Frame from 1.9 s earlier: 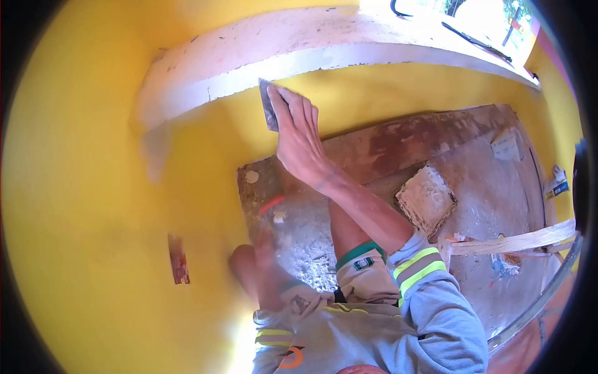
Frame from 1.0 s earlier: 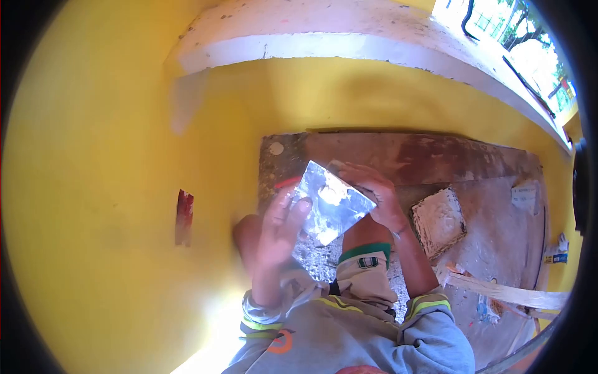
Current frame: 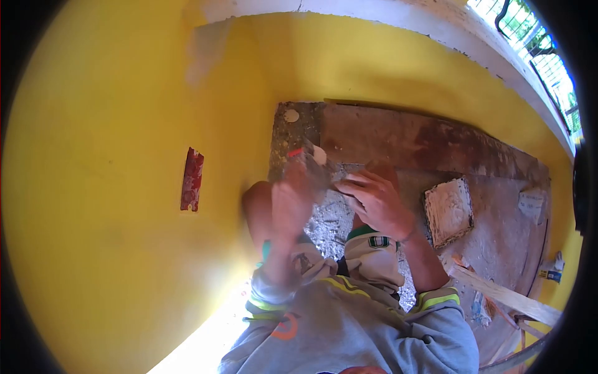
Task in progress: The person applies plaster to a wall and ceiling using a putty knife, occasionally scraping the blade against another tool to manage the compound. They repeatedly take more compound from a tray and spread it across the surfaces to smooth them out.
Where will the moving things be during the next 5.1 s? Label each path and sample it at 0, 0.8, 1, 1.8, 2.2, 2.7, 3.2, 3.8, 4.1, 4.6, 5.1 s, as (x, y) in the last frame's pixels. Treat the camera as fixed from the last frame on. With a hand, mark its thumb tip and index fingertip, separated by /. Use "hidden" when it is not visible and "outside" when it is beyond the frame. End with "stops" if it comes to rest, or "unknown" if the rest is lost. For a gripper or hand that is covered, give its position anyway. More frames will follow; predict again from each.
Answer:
dark steel putty blade: (342, 190) (389, 42) (406, 42) (396, 57) (371, 55) (415, 56) (391, 42) (411, 34) (377, 48) (375, 46) (360, 38)
shiny steel putty blade: (315, 168) (305, 172) stops
left hand: (301, 172)/(299, 170) (288, 170)/(293, 172) (290, 173)/(292, 171) (289, 173)/(292, 172) (289, 175)/(292, 177) stops
right hand: (349, 196)/(340, 183) (382, 57)/(379, 29) (402, 65)/(405, 31) (393, 72)/(390, 41) (367, 71)/(369, 38) (411, 70)/(417, 41) (383, 64)/(379, 27) (402, 50)/(418, 21) (370, 68)/(369, 32) (371, 62)/(364, 28) (351, 57)/(348, 22)

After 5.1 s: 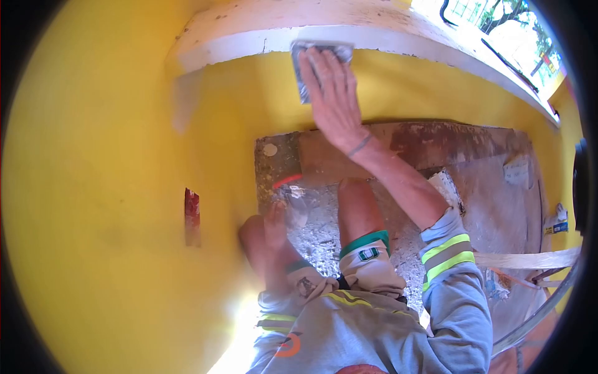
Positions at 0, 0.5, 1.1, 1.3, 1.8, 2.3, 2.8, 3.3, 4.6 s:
dark steel putty blade: (318, 68) (346, 53) (345, 52) (359, 71) (279, 105) (336, 176) (329, 170) (327, 191) (315, 70)
shiny steel putty blade: (292, 204) (293, 203) (293, 203) (292, 203) (294, 204) (307, 197) (321, 191) (295, 198) (286, 199)
left hand: (280, 208)/(278, 203) (280, 207)/(281, 206) (282, 208)/(282, 205) (280, 208)/(280, 206) (280, 204)/(280, 200) (290, 198)/(292, 184) (303, 197)/(305, 183) (281, 206)/(275, 197) (270, 207)/(272, 201)
right hand: (314, 87)/(305, 56) (337, 72)/(331, 41) (344, 68)/(330, 42) (358, 82)/(349, 51) (288, 126)/(284, 88) (378, 195)/(351, 183) (343, 179)/(336, 170) (338, 195)/(325, 184) (322, 91)/(315, 62)

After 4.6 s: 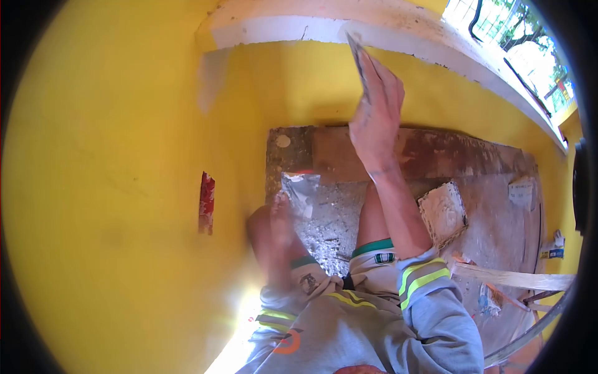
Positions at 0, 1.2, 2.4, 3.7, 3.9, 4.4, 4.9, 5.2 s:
dark steel putty blade: (360, 65) (338, 54) (351, 55) (353, 50) (354, 70) (356, 75) (365, 62) (331, 80)
left hand: (283, 198)/(285, 193) (285, 211)/(283, 197) (284, 211)/(285, 199) (287, 203)/(289, 195) stops
right hand: (363, 87)/(363, 57) (336, 70)/(323, 43) (346, 74)/(346, 40) (351, 62)/(343, 34) (356, 83)/(346, 54) (356, 88)/(347, 59) (362, 79)/(364, 46) (331, 92)/(326, 61)

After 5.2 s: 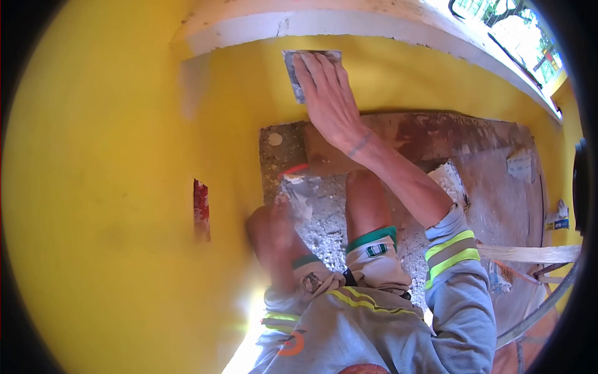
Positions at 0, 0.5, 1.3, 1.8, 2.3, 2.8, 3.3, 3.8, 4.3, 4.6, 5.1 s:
dark steel putty blade: (310, 73) (334, 64) (333, 66) (324, 77) (359, 66) (364, 83) (361, 54) (360, 68) (381, 70) (360, 69) (360, 121)
shiny steel putty blade: (296, 194) (298, 194) (298, 195) (297, 194) (300, 195) (298, 194) (299, 195) (287, 195) (282, 212) (272, 217) (291, 211)
left hand: (282, 198)/(288, 193) (281, 210)/(282, 201) (282, 198)/(287, 192) (280, 197)/(285, 190) (283, 198)/(287, 192) (282, 203)/(285, 197) (283, 207)/(278, 201) (274, 202)/(273, 196) (269, 215)/(265, 205) (262, 222)/(252, 217) (276, 218)/(270, 203)
right hand: (312, 85)/(304, 54) (336, 76)/(323, 49) (337, 79)/(324, 52) (332, 96)/(321, 60) (366, 74)/(368, 59) (373, 97)/(377, 71) (362, 57)/(361, 51) (362, 75)/(366, 63) (384, 84)/(387, 64) (361, 81)/(360, 68) (376, 134)/(365, 115)

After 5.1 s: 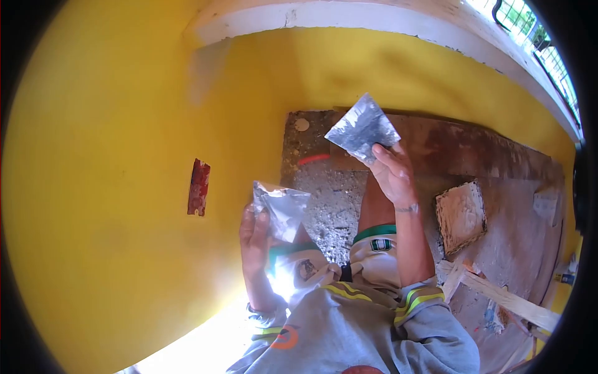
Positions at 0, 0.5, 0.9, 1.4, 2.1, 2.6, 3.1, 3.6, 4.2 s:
dark steel putty blade: (363, 131) (379, 132) (429, 52) (439, 97) (432, 145) (396, 108) (346, 212) (320, 203) (461, 132)
shiny steel putty blade: (280, 209) (277, 216) (286, 217) (280, 227) (283, 222) (292, 212) (305, 204) (309, 209) (303, 211)
left hand: (263, 214)/(263, 198) (259, 220)/(260, 207) (274, 217)/(272, 203) (267, 228)/(265, 214) (270, 225)/(267, 212) (275, 216)/(273, 201) (290, 212)/(291, 206) (303, 221)/(294, 205) (294, 223)/(287, 209)
right hand: (378, 148)/(371, 125) (386, 147)/(383, 144) (431, 45)/(438, 36) (440, 97)/(448, 85) (438, 151)/(440, 144) (389, 126)/(398, 110) (354, 220)/(346, 208) (339, 216)/(324, 205) (460, 144)/(462, 132)

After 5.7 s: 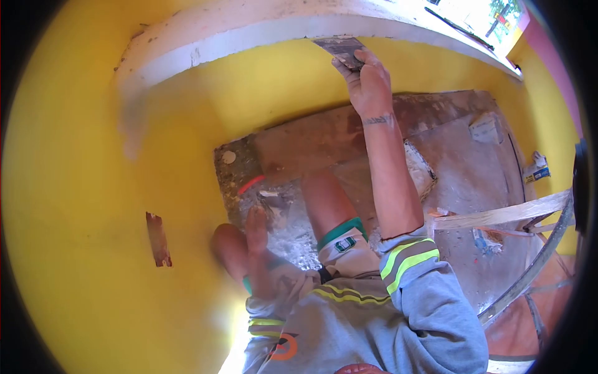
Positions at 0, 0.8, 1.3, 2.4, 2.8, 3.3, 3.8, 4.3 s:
dark steel putty blade: (343, 50) (338, 49) (337, 33) (335, 57) (326, 48) (358, 59) (327, 57) (360, 71)
shiny steel putty blade: (271, 206) (273, 207) (274, 208) (270, 214) (271, 213) (267, 216) (263, 214) (248, 210)
left hand: (260, 213)/(256, 207) (259, 211)/(261, 208) (260, 210)/(264, 210) (252, 223)/(251, 216) (258, 221)/(254, 213) (255, 230)/(252, 215) (251, 231)/(249, 219) (239, 220)/(236, 214)
right hand: (360, 51)/(352, 46) (358, 49)/(348, 42) (345, 5)/(342, 7) (335, 70)/(338, 48) (331, 63)/(331, 44) (358, 65)/(363, 57) (319, 66)/(334, 54) (368, 73)/(370, 63)

